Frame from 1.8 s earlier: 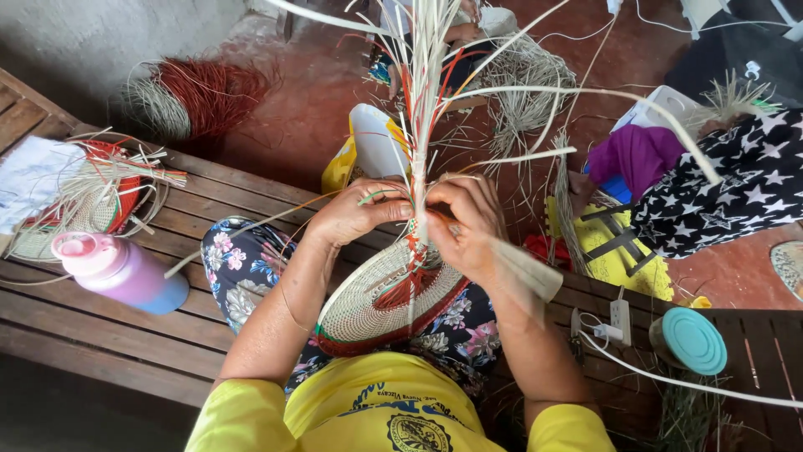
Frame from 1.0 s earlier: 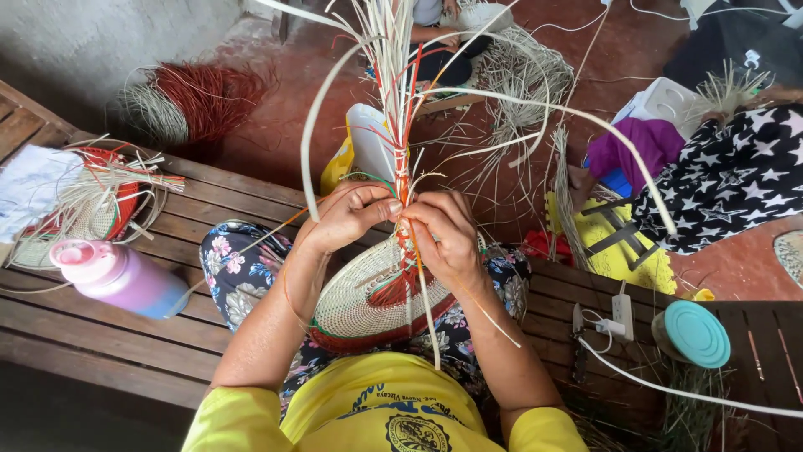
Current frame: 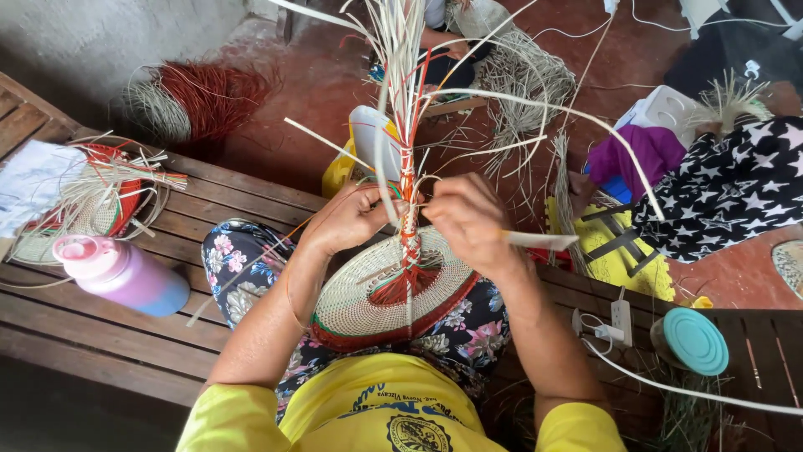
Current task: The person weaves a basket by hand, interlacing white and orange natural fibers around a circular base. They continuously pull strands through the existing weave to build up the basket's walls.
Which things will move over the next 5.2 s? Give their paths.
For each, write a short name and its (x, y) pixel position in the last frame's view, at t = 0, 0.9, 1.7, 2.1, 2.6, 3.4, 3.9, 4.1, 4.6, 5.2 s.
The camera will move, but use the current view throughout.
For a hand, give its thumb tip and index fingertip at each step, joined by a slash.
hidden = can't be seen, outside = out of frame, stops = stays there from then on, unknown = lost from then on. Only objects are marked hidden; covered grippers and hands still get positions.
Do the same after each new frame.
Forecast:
left hand: (411, 207)/(410, 209) (408, 208)/(403, 219) (417, 203)/(396, 226) (426, 198)/(404, 207) (389, 208)/(405, 193) (400, 211)/(398, 202) (399, 214)/(404, 209) (398, 212)/(400, 214) (400, 212)/(398, 225) (390, 213)/(385, 233)
right hand: (432, 212)/(425, 214) (408, 210)/(398, 212) (415, 231)/(402, 234) (431, 187)/(423, 184) (430, 198)/(431, 196) (390, 199)/(395, 180) (393, 197)/(406, 194) (396, 221)/(398, 221) (410, 236)/(399, 229) (402, 226)/(393, 220)

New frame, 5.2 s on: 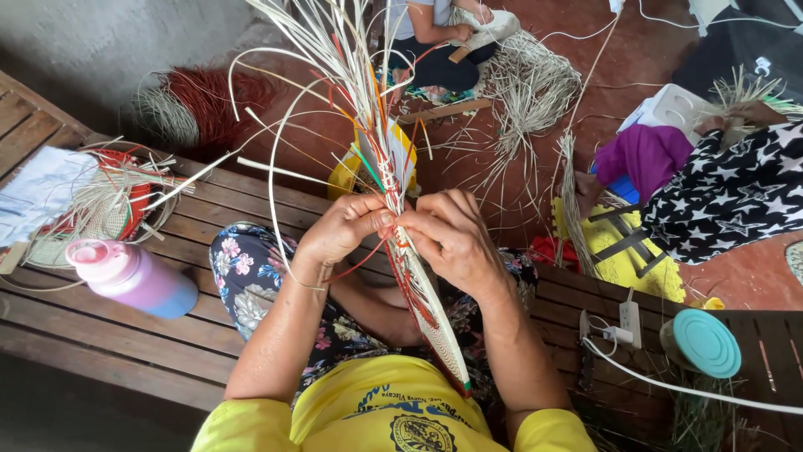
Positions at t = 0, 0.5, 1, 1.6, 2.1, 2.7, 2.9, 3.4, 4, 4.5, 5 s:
woven straw piece with red trim and fiber bundle: (404, 260) (404, 256) (405, 258) (408, 266) (407, 262) (402, 235) (409, 251) (414, 258) stops
left hand: (396, 214)/(390, 234) (397, 216)/(404, 220) (400, 216)/(401, 226) (399, 211)/(395, 231) (403, 209)/(401, 225) (388, 176)/(402, 168) (395, 197)/(414, 180) (413, 217)/(435, 196) (410, 202)/(423, 194) (412, 206)/(420, 197) (417, 209)/(420, 216)
right hand: (408, 228)/(398, 222) (403, 231)/(395, 229) (403, 208)/(407, 191) (395, 242)/(409, 233) (400, 235)/(410, 236) (461, 190)/(437, 187) (425, 216)/(416, 203) (429, 173)/(433, 180) (400, 219)/(415, 172) (403, 238)/(394, 237) (417, 224)/(408, 220)

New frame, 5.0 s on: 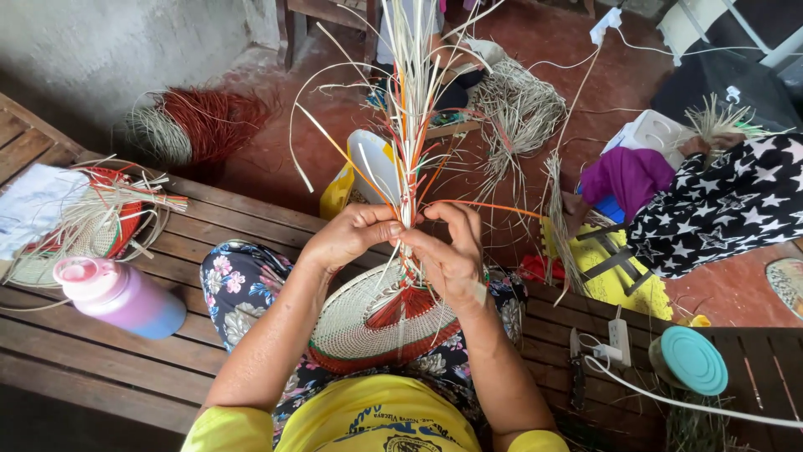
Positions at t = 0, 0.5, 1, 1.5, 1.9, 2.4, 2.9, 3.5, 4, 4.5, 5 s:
woven straw piece with red trim and fiber bundle: (401, 276) (402, 277) (400, 273) (408, 254) (410, 272) (423, 272) (402, 266) (401, 271) (405, 273) (403, 271) (401, 278)
left hand: (409, 226)/(412, 233) (411, 223)/(412, 235) (406, 220)/(406, 232) (418, 196)/(408, 212) (417, 233)/(404, 236) (431, 239)/(432, 231) (393, 222)/(403, 226) (397, 231)/(402, 225) (407, 228)/(407, 230) (401, 227)/(385, 246) (390, 214)/(387, 237)
right hand: (409, 241)/(401, 237) (402, 226)/(404, 210) (407, 239)/(396, 237) (437, 215)/(436, 201) (418, 240)/(412, 236) (432, 223)/(426, 224) (416, 228)/(412, 219) (403, 243)/(407, 216) (407, 247)/(401, 251) (400, 242)/(406, 241) (392, 255)/(389, 252)

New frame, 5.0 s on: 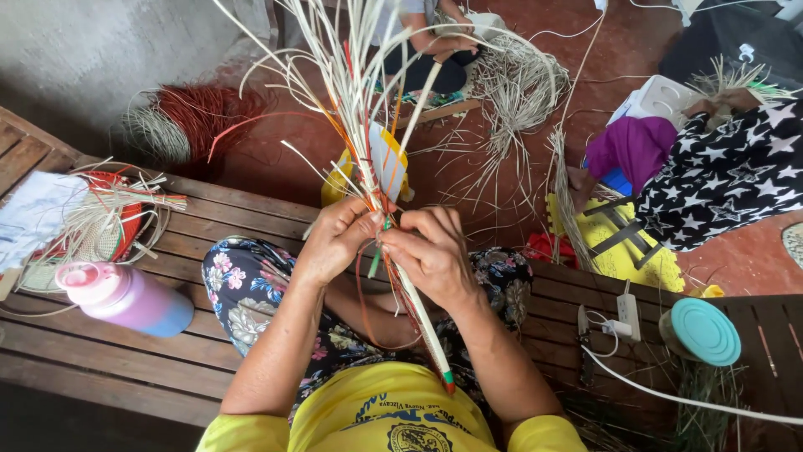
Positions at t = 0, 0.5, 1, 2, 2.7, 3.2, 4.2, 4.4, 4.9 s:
left hand: (382, 202)/(379, 226) (391, 208)/(398, 209) (403, 228)/(410, 233) (399, 217)/(400, 230) (399, 231)/(408, 230) (393, 218)/(395, 236) (393, 213)/(398, 211) (399, 211)/(404, 201) (388, 220)/(389, 239)
right hand: (386, 243)/(384, 240) (420, 214)/(417, 182) (421, 207)/(429, 186) (406, 287)/(386, 288) (397, 211)/(389, 213) (401, 221)/(392, 215) (405, 213)/(396, 212) (398, 201)/(387, 201) (419, 209)/(415, 204)

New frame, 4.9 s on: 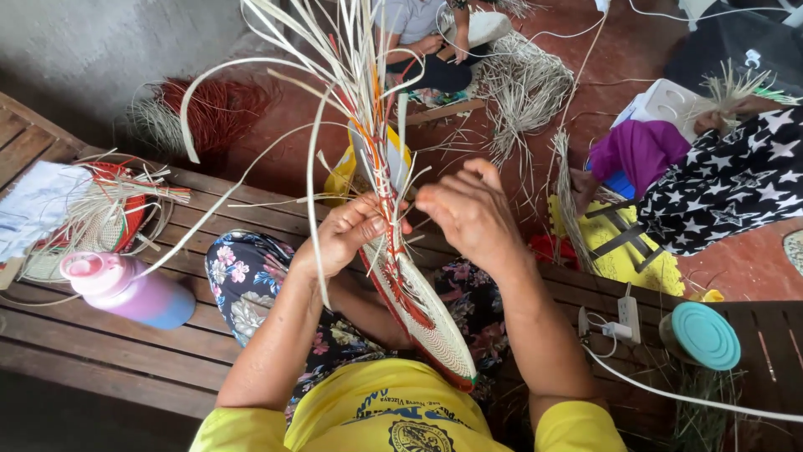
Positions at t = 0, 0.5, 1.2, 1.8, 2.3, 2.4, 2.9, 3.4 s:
woven straw piece with red trim and fiber bundle: (398, 261) (399, 265) (401, 266) (395, 265) (397, 268) (397, 269) (392, 266) (393, 243)
left hand: (393, 217)/(393, 236) (394, 221)/(393, 217) (397, 218)/(407, 207) (393, 209)/(398, 213) (385, 209)/(395, 220) (385, 211)/(395, 221) (392, 213)/(390, 221) (384, 181)/(394, 180)
right hand: (423, 208)/(419, 203) (396, 237)/(393, 204) (408, 215)/(392, 215) (398, 215)/(396, 191) (388, 241)/(384, 238) (389, 240)/(381, 236) (394, 243)/(394, 241) (413, 202)/(402, 191)

